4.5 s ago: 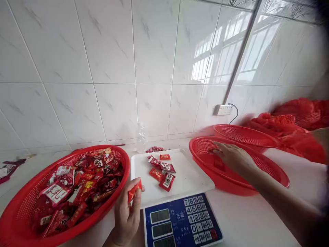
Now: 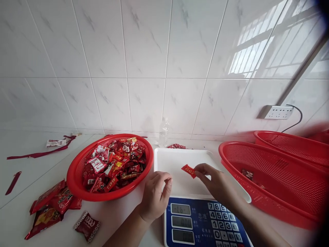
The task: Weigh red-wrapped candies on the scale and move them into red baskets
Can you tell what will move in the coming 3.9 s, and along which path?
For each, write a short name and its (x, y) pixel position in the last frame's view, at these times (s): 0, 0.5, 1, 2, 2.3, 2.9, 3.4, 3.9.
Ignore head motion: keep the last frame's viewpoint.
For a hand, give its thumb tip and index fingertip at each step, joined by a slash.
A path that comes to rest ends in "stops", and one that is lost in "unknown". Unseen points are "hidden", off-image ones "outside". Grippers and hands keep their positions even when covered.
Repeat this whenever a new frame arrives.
small orange-red candy: (189, 170) (195, 163) stops
small dark red candy: hidden hidden hidden (200, 181) (198, 178) (194, 172) stops
left hand: (169, 181)/(173, 181) (156, 168)/(160, 168) (129, 166)/(132, 165) (195, 171)/(195, 164) (208, 180)/(203, 167) (140, 170)/(144, 167) (140, 176)/(140, 169) (138, 175)/(142, 170)
right hand: (195, 170)/(194, 172) (202, 180)/(197, 176) (208, 181)/(200, 177) (211, 178)/(204, 175) (214, 178)/(206, 175) (212, 178)/(206, 176) stops

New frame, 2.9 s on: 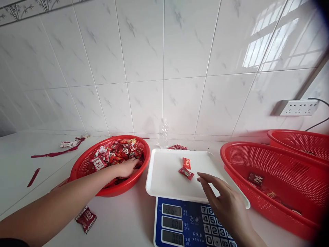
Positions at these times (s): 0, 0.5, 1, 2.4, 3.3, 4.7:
red candy with white lettering: hidden hidden hidden (191, 178) (202, 177) (195, 170)
left hand: (137, 170)/(141, 166) (137, 176)/(139, 169) (134, 175)/(140, 169) (186, 181)/(195, 174) (184, 157)/(182, 165) (183, 174)/(186, 164)
right hand: (202, 180)/(198, 177) (202, 179)/(197, 177) (201, 180)/(197, 177) (198, 187)/(196, 168) (207, 177)/(205, 180) (202, 180)/(199, 173)

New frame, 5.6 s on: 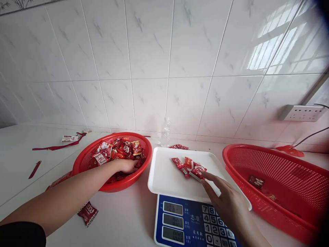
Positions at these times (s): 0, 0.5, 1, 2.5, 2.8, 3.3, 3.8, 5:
glossy red snack packet: hidden hidden hidden hidden (201, 203) (229, 192) (226, 191) (220, 189)
left hand: (139, 172)/(141, 167) (141, 171)/(144, 162) (144, 159)/(140, 159) (171, 160)/(178, 156) (197, 215)/(232, 200) (146, 152)/(150, 151) (147, 155)/(145, 156) (144, 155)/(142, 156)
right hand: (203, 181)/(200, 176) (203, 180)/(201, 176) (204, 180)/(201, 176) (207, 181)/(199, 176) (202, 208)/(188, 188) (222, 193)/(213, 180) (218, 190)/(209, 181) (214, 188)/(206, 181)

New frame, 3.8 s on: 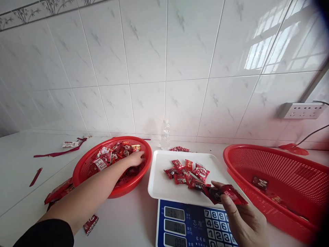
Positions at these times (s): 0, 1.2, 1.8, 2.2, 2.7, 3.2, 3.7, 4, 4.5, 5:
glossy red snack packet: (226, 194) (221, 192) (219, 192) (219, 192) (218, 194) (206, 221) (201, 232) (191, 240) (168, 217) hidden
maroon packet with patterned edges: hidden hidden (136, 151) (139, 145) (145, 145) (196, 197) (189, 207) (184, 214) (170, 200) hidden
left hand: (147, 159)/(145, 160) (144, 159)/(142, 160) (140, 149)/(141, 147) (143, 142)/(141, 142) (151, 140)/(145, 145) (175, 183)/(194, 185) (186, 203)/(190, 198) (182, 210)/(182, 203) (161, 191)/(160, 185) (150, 176)/(149, 164)
right hand: (219, 194)/(209, 184) (215, 192)/(206, 184) (212, 191)/(206, 185) (212, 193)/(206, 185) (212, 195)/(207, 186) (204, 216)/(192, 198) (202, 231)/(185, 207) outside/(175, 224) outside/(176, 218) (205, 209)/(198, 191)

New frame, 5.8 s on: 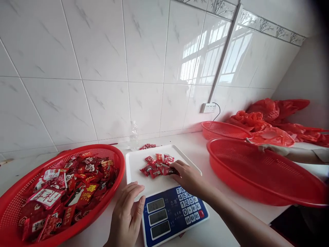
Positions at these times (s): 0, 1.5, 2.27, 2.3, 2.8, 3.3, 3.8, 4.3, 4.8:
right hand: (172, 173)/(169, 169) (178, 155)/(172, 164) (183, 165)/(179, 156) (178, 167)/(173, 159) (161, 174)/(156, 173) (197, 155)/(195, 152) (162, 167)/(162, 166) (195, 156)/(193, 154) (161, 161)/(156, 163)

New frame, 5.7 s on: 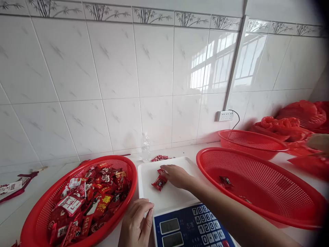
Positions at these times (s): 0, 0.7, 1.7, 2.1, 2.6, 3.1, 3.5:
left hand: (149, 210)/(153, 208) (151, 213)/(156, 212) (151, 207)/(156, 206) (122, 202)/(124, 201) (127, 205)/(126, 184) (120, 205)/(126, 190) (119, 191)/(120, 179)
right hand: (161, 174)/(161, 170) (206, 172)/(202, 164) (207, 177)/(201, 164) (179, 204)/(171, 200) (185, 207)/(178, 203) stops

